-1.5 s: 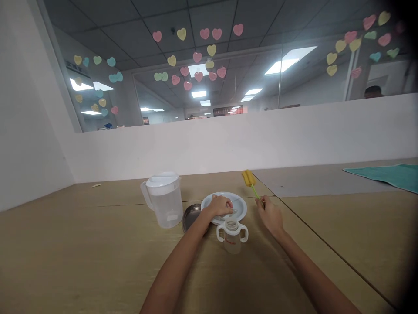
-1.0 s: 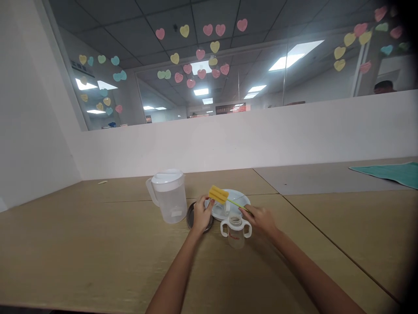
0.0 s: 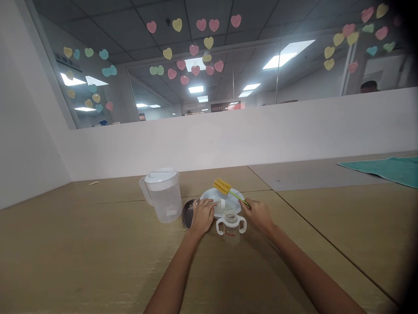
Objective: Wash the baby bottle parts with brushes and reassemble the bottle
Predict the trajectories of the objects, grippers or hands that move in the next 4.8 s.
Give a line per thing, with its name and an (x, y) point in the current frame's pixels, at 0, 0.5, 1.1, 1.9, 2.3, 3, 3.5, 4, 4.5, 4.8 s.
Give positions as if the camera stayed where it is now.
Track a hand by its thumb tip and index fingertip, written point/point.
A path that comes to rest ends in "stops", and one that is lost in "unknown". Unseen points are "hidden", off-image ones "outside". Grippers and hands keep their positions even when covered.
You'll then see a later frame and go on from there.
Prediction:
yellow sponge brush with green handle: (229, 192) (230, 192) (229, 192) (231, 188) (224, 193) (230, 187) (222, 199) (226, 197) (231, 196) (230, 196)
bottle straw with white weight ball: hidden hidden hidden (201, 201) (203, 197) (203, 200) (202, 191) (191, 202) (189, 212) (187, 218)
left hand: (213, 206)/(218, 206) (217, 207)/(219, 210) (221, 211)/(219, 210) (203, 198)/(196, 191) (205, 198)/(197, 193) (206, 197)/(200, 196) (203, 195)/(197, 194) (192, 198)/(190, 198) (205, 203)/(206, 202) (214, 208)/(214, 207)

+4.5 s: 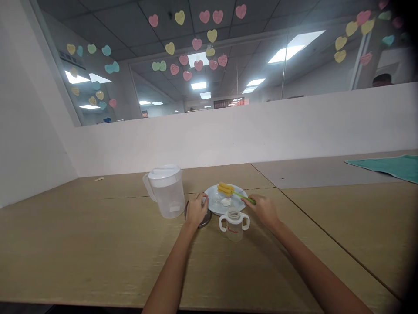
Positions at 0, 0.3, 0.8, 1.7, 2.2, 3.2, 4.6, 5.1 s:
yellow sponge brush with green handle: (233, 193) (233, 193) (229, 190) (225, 198) (225, 198) (231, 191) stops
clear bottle cap: hidden hidden (209, 198) (206, 195) (213, 195) (194, 197) (197, 202) (197, 202)
left hand: (207, 199)/(209, 199) (216, 204)/(217, 204) (213, 201)/(209, 191) (202, 200)/(208, 188) (213, 204)/(213, 190) (196, 199)/(187, 186) (223, 204)/(226, 203) (229, 206)/(226, 210)

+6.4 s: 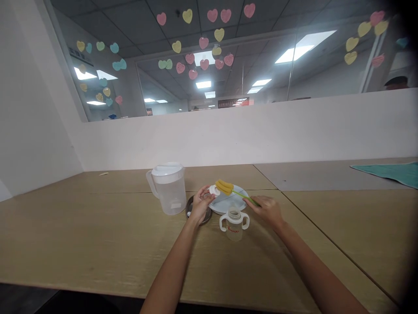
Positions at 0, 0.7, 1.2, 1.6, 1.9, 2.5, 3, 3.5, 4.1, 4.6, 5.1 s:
white bottle collar ring: (214, 191) (213, 190) (205, 190) (202, 211) (202, 208) hidden hidden hidden (222, 203) stops
left hand: (215, 194)/(210, 186) (215, 194)/(211, 185) (204, 196)/(204, 185) (198, 205)/(204, 206) (197, 204)/(203, 203) (219, 203)/(227, 203) (227, 204)/(233, 205) (231, 207)/(235, 206) (216, 195)/(213, 195) (213, 194)/(210, 195) (211, 194)/(208, 193)

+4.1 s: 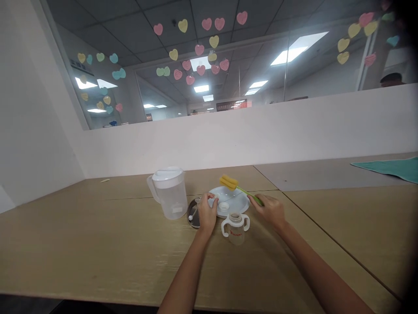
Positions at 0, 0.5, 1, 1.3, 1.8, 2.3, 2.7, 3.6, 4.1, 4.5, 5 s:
yellow sponge brush with green handle: (236, 188) (231, 193) (228, 198) (230, 196) (232, 195) (234, 199) (241, 201) (235, 203) stops
white bottle collar ring: (223, 207) (223, 207) (223, 207) (223, 207) (223, 207) (223, 207) (223, 207) (216, 203) (206, 193) (202, 199) (197, 207)
clear silicone nipple: (212, 202) (209, 201) (207, 200) (205, 199) (200, 200) hidden hidden hidden hidden (202, 204) (202, 204)
left hand: (217, 198)/(214, 198) (214, 198)/(210, 198) (211, 198)/(208, 197) (209, 195)/(206, 193) (201, 200)/(203, 194) (202, 203)/(205, 200) (218, 207)/(220, 209) (217, 202)/(217, 202) (204, 190)/(207, 192) unknown
right hand: (251, 197)/(256, 200) (248, 202)/(252, 204) (246, 204)/(251, 207) (246, 203)/(252, 207) (246, 204)/(252, 206) (245, 202)/(254, 208) (251, 198)/(263, 208) (251, 195)/(256, 206) stops

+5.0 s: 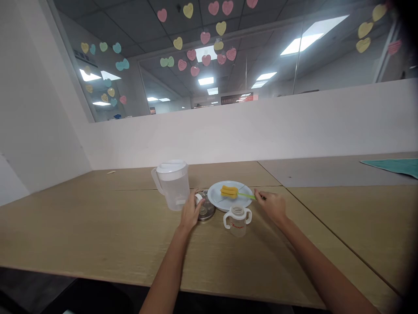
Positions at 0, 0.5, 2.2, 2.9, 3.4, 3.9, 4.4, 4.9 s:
yellow sponge brush with green handle: (238, 194) (238, 196) (241, 196) (238, 198) (238, 193) (238, 189) (240, 181) (233, 191)
baby bottle with white handles: (238, 222) (238, 222) (238, 222) (238, 222) (238, 222) (237, 219) (207, 193) (207, 194)
left hand: (203, 200)/(200, 191) (205, 208)/(202, 207) unknown

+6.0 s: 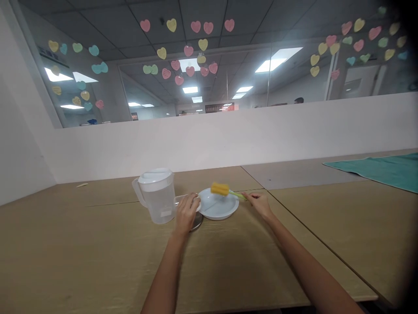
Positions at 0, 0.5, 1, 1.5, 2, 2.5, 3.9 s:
yellow sponge brush with green handle: (229, 192) (236, 207) (243, 220) (239, 219) stops
baby bottle with white handles: (187, 203) (203, 208) (225, 228) stops
clear silicone nipple: (190, 205) (190, 205) (190, 205) (190, 205) (190, 205) (190, 205) (205, 200)
thin wire straw brush: (215, 203) (215, 203) (215, 203) (215, 203) (210, 202) (213, 200) (207, 168)
left hand: (196, 205)/(202, 200) (204, 204)/(197, 199) (230, 229)/(220, 219) (222, 228)/(218, 209) (186, 208)/(185, 213) (192, 208)/(189, 212) (213, 210)/(211, 197)
right hand: (243, 192)/(246, 202) (245, 202)/(243, 204) (238, 210)/(238, 209) (239, 192)/(238, 192) (219, 201)/(216, 202) (219, 197)/(217, 198) (209, 177)/(211, 158)

